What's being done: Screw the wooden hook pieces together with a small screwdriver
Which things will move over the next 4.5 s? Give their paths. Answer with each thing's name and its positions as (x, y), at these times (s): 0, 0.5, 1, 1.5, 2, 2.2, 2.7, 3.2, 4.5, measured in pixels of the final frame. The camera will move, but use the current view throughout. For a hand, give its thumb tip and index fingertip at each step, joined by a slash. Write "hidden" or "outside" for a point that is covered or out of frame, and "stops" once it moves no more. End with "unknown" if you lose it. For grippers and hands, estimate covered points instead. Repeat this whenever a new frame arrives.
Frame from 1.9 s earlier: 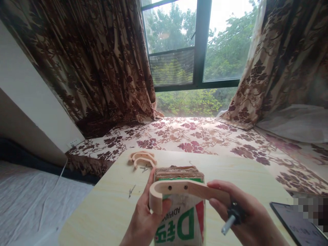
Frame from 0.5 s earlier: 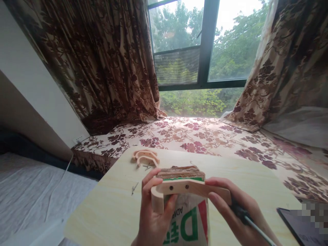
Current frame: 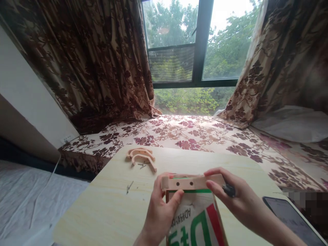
small black-handled screwdriver: (229, 190) (198, 171) (185, 172) (182, 172) (183, 172) (185, 173) (184, 172) (182, 171) hidden
left hand: (177, 187)/(170, 175) (187, 218)/(184, 194) (194, 212)/(190, 187) stops
right hand: (209, 185)/(205, 179) (207, 172)/(203, 172) (189, 167)/(192, 173) (184, 169)/(185, 172) (187, 169)/(185, 171) (186, 168)/(186, 168) (186, 166)/(185, 169) (188, 166)/(186, 169) (182, 170)/(183, 172)

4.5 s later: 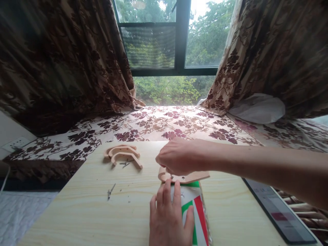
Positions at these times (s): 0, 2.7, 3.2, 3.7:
curved wooden hook: (182, 178) (171, 175) stops
green and white printed cardboard stack: (186, 216) (179, 215) stops
left hand: (183, 207)/(178, 183) (117, 160)/(112, 160) (119, 159)/(112, 158) (118, 156)/(111, 156)

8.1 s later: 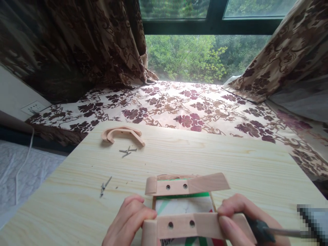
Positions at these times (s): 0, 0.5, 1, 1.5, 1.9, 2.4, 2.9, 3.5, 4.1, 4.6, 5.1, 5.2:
small black-handled screwdriver: hidden hidden (262, 221) (248, 213) (239, 206) (238, 205) (236, 204) (237, 205) (236, 205) stops
curved wooden hook: hidden (192, 223) (191, 222) (188, 224) (187, 219) (186, 218) (187, 220) (204, 224) (206, 221) stops
small metal screw: (108, 182) (108, 182) (108, 182) (108, 182) (108, 182) (108, 189) (109, 205) hidden hidden hidden hidden hidden

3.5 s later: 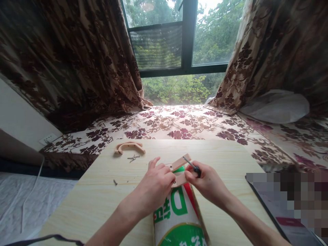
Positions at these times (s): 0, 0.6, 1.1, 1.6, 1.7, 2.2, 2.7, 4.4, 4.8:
small black-handled screwdriver: (194, 167) (193, 167) (193, 168) (193, 168) (193, 168) (193, 169) (214, 185) (185, 181) (184, 181)
curved wooden hook: (179, 180) (180, 178) (179, 179) (179, 179) (180, 178) (182, 178) (186, 176) (183, 176) (180, 177)
left hand: (172, 180)/(173, 186) (173, 179)/(173, 187) (174, 180)/(171, 189) (174, 180)/(176, 186) (176, 180)/(178, 186) (179, 181)/(183, 183) (180, 179)/(181, 183) (183, 177)/(191, 163) (179, 179)/(187, 165)
right hand: (189, 172)/(189, 177) (188, 172)/(189, 176) (188, 171)/(189, 175) (188, 172)/(189, 176) (188, 172)/(189, 176) (187, 172)/(187, 174) (217, 190)/(210, 184) (191, 186)/(185, 189) (190, 186)/(189, 191)

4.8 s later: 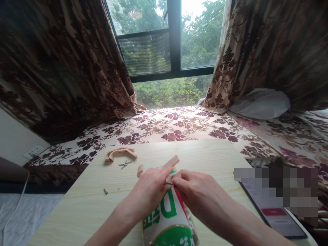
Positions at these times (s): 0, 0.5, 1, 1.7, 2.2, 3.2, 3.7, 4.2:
small black-handled screwdriver: (171, 184) (172, 184) (171, 185) (171, 186) (170, 185) (162, 184) (158, 184) (156, 184)
curved wooden hook: (170, 180) (161, 186) (159, 188) (159, 189) (161, 187) (144, 192) stops
left hand: (168, 182)/(177, 168) (145, 196)/(150, 186) (138, 198)/(142, 183) (139, 202)/(140, 184) (175, 215)/(166, 191) (171, 203)/(169, 185) (173, 205)/(170, 186) (171, 205)/(168, 184)
right hand: (177, 188)/(177, 194) (176, 191)/(174, 197) (176, 192)/(177, 197) (175, 195)/(172, 198) (177, 190)/(169, 192) (165, 179)/(170, 186) (157, 177)/(158, 183) (156, 176)/(156, 181)

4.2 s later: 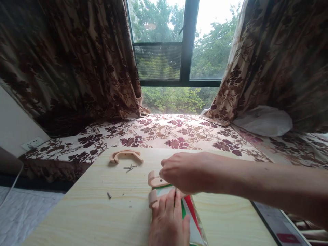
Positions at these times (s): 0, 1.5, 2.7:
right hand: (174, 183)/(175, 188) (177, 177)/(180, 181) (175, 183)/(179, 184)

